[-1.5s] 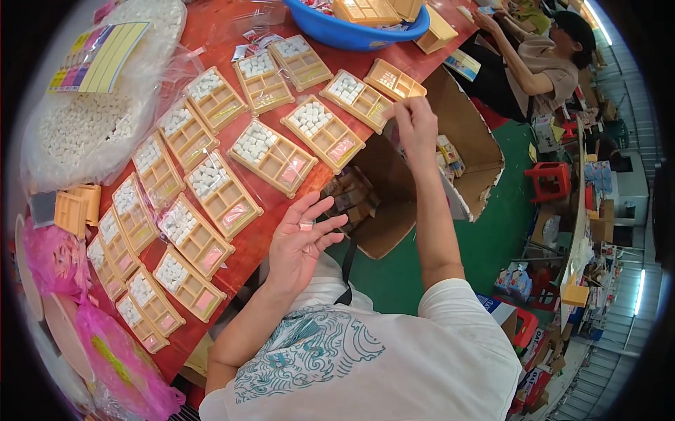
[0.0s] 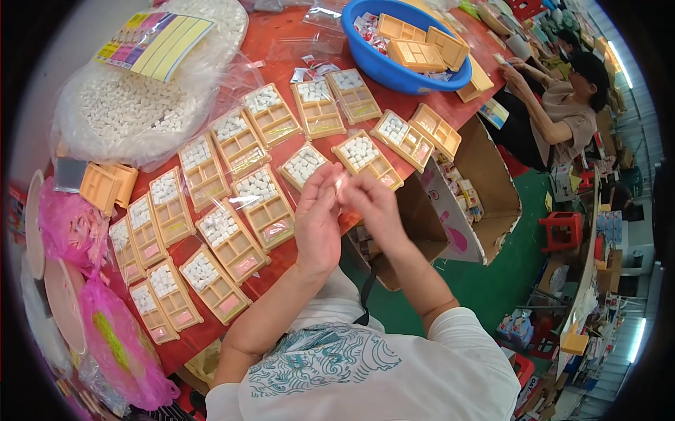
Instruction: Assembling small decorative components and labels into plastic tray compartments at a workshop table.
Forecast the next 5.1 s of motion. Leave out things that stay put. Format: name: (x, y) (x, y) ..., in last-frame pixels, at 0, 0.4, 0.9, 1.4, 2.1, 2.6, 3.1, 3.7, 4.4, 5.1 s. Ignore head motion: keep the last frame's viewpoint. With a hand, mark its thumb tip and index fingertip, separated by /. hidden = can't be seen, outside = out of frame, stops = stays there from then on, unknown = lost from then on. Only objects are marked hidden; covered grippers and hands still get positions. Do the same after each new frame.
small pink packet: (341, 186) hidden hidden hidden hidden hidden (362, 106) stops
bunch of pink packets: hidden hidden hidden hidden (81, 233) (143, 235) (257, 246) (267, 243) (260, 218) (252, 211)
small pink packet: hidden hidden hidden hidden hidden hidden (287, 199) (347, 107) (324, 123) (324, 123)
left hand: (327, 189)/(328, 168) (293, 223)/(298, 200) (200, 253)/(201, 235) (96, 228)/(90, 219) (78, 224)/(76, 221) (133, 231)/(140, 215) (249, 236)/(255, 226) (268, 236)/(276, 228) (258, 210)/(271, 202) (251, 199)/(265, 195)
right hand: (347, 188)/(344, 190) (381, 120)/(386, 112) (379, 119)/(374, 108) (388, 111)/(381, 104) (392, 129)/(386, 123) (210, 215)/(203, 199) (293, 196)/(296, 191) (354, 106)/(358, 104) (294, 171)/(293, 168) (276, 192)/(277, 191)

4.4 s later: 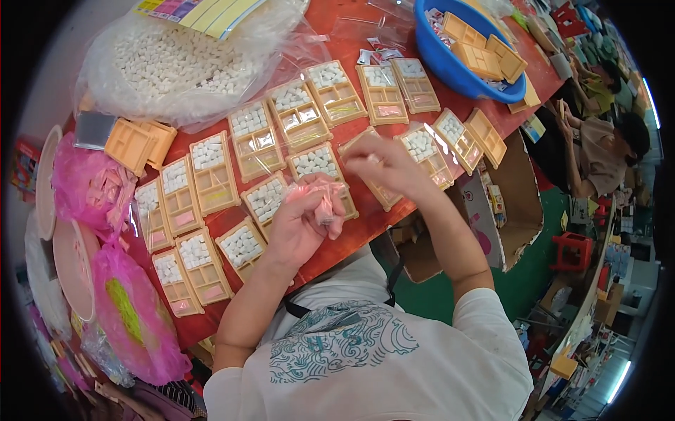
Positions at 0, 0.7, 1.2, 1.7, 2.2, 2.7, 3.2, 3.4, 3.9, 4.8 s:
bunch of pink packets: (320, 200) (310, 191) (315, 191) (326, 227) (310, 206) (297, 194) (283, 210) (281, 213) (279, 218) (258, 233)
small pink packet: hidden (326, 172) (349, 105) (344, 108) stops
small pink packet: hidden hidden hidden hidden (326, 118) (312, 176) (322, 120) (324, 129) (306, 133) (306, 133)
left hand: (320, 192)/(333, 184) (311, 179)/(326, 176) (315, 179)/(326, 172) (336, 205)/(343, 209) (307, 195)/(318, 186) (286, 180)/(299, 174) (273, 198)/(283, 197) (272, 201)/(280, 203) (271, 205)/(279, 204) (255, 223)/(254, 200)
right hand: (358, 156)/(355, 152) (339, 175)/(338, 173) (359, 108)/(361, 104) (318, 193)/(315, 185) (333, 107)/(332, 111) (315, 167)/(314, 170) (332, 108)/(330, 108) (333, 115)/(331, 116) (331, 120)/(337, 116) (268, 171)/(273, 164)

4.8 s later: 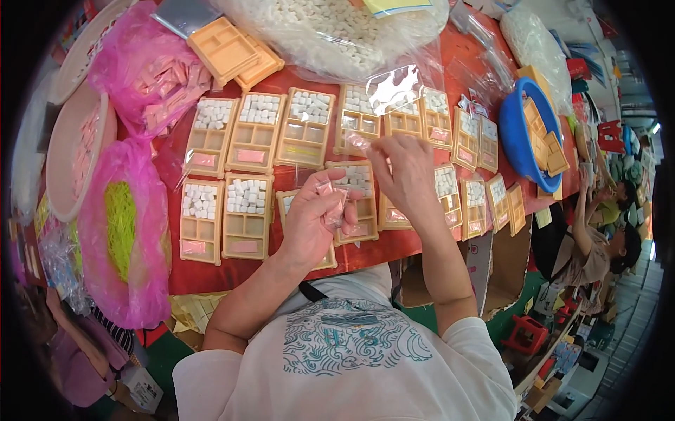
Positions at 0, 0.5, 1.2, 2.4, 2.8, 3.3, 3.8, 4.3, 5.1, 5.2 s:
bunch of pink packets: (335, 205) (305, 198) (289, 212) hidden hidden hidden hidden hidden hidden hidden
small pink packet: hidden (305, 180) (302, 149) (293, 150) stops
bunch of red and white sachets: hidden hidden hidden hidden hidden hidden (510, 101) (540, 105) (536, 105) (529, 102)
left hand: (339, 195)/(344, 172) (310, 186)/(317, 162) (285, 198)/(294, 177) (169, 75)/(174, 62) (331, 80)/(340, 76) (383, 135)/(389, 132) (430, 143)/(435, 141) (545, 101)/(536, 97) (537, 102)/(544, 104) (539, 106)/(543, 107)
right hand: (373, 154)/(378, 151) (316, 172)/(318, 171) (294, 135)/(289, 129) (398, 169)/(399, 166) (493, 120)/(493, 118) (490, 108)/(498, 90) (506, 103)/(504, 95) (536, 104)/(538, 99) (533, 102)/(550, 97) (543, 105)/(559, 98)

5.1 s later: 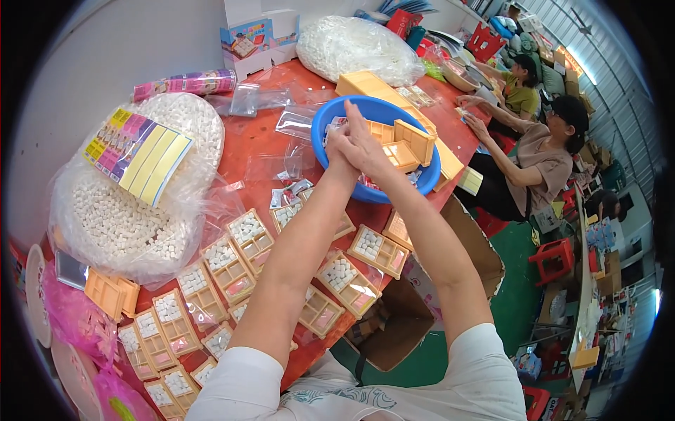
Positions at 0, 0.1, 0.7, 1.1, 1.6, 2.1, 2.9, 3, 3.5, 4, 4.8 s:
bunch of red and white sachets: (340, 127) (335, 129) (316, 213) (289, 298) (290, 317) (293, 313) (285, 307) (282, 307) (279, 313) (274, 325) (260, 342)
red and white sachet: hidden hidden (334, 191) (339, 222) (347, 217) (340, 219) (334, 228) stops
red and white sachet: hidden hidden hidden hidden hidden hidden (305, 272) (308, 258) (296, 257) (270, 279) (259, 270)
red and white sachet: hidden hidden hidden hidden hidden hidden hidden hidden (283, 294) (280, 283) (276, 273)
left hand: (341, 122)/(350, 115) (346, 124)/(353, 117) (307, 198)/(316, 186) (274, 284)/(290, 272) (277, 308)/(287, 291) (281, 305)/(290, 288) (276, 300)/(279, 282) (273, 300)/(277, 282) (267, 305)/(273, 287) (261, 313)/(270, 297) (248, 333)/(259, 317)
right hand: (327, 134)/(348, 102) (337, 127)/(355, 95) (337, 178)/(340, 178) (352, 208)/(354, 207) (361, 206)/(362, 207) (353, 207)/(352, 208) (318, 264)/(319, 268) (319, 252)/(320, 256) (309, 257)/(312, 251) (285, 272)/(286, 272) (278, 261)/(268, 256)

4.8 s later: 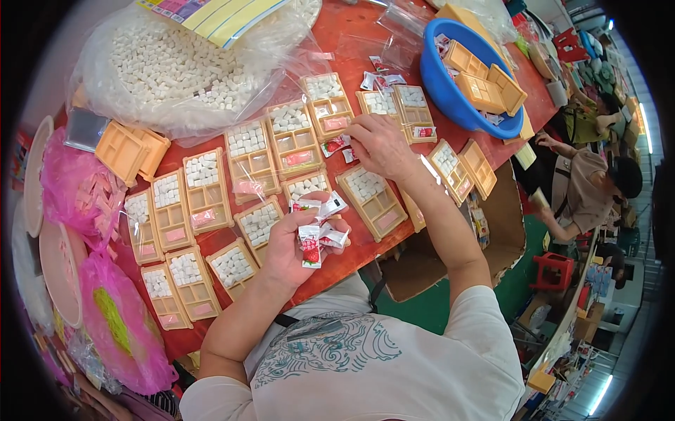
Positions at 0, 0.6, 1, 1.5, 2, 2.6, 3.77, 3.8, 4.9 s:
bunch of red and white sachets: (319, 226) (310, 235) (303, 240) (299, 247) (308, 240) (304, 228) (301, 232) (302, 232) (287, 260)
red and white sachet: (335, 145) (331, 142) (336, 121) stops
red and white sachet: (349, 156) (349, 156) (349, 156) (352, 158) (387, 139) stops
red and white sachet: hidden hidden hidden hidden hidden (313, 195) (271, 185) (271, 185) (264, 183)
left hand: (309, 211)/(326, 195) (296, 218)/(316, 203) (291, 225)/(309, 208) (287, 232)/(303, 217) (294, 222)/(313, 205) (290, 209)/(306, 190) (293, 211)/(300, 193) (294, 212)/(300, 194) (275, 243)/(284, 222)
right hand: (357, 143)/(349, 134) (346, 142)/(342, 140) (352, 131)/(340, 121) (360, 151)/(360, 150) (392, 134)/(390, 132) (322, 190)/(324, 184) (317, 218)/(311, 204) (317, 218)/(311, 205) (283, 182)/(286, 178)

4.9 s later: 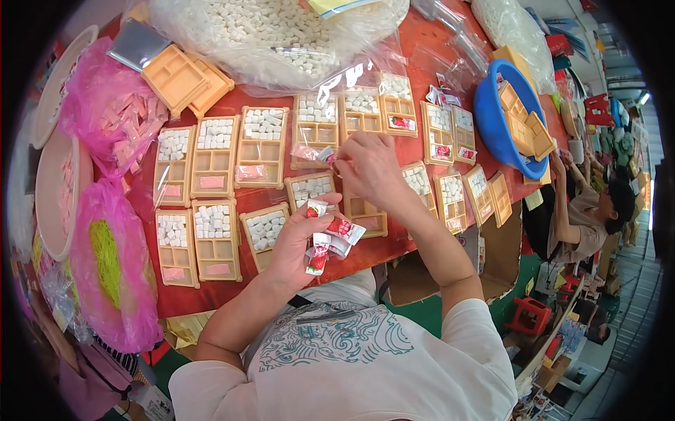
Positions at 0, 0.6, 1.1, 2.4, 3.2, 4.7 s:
small pink packet: (306, 153) (306, 153) (313, 164) (297, 163) hidden hidden
bunch of red and white sachets: (331, 236) (309, 234) stops
red and white sachet: (328, 155) (331, 144) hidden (370, 141) (370, 141) hidden
red and white sachet: hidden hidden (323, 152) (308, 153) (296, 155) (321, 152)
left hand: (326, 216)/(336, 197) (302, 216)/(314, 196) stops
right hand: (342, 160)/(346, 157) (346, 142)/(348, 137) (330, 158)/(328, 149) (312, 171)/(313, 160) (320, 150)/(302, 144) (351, 139)/(351, 138)

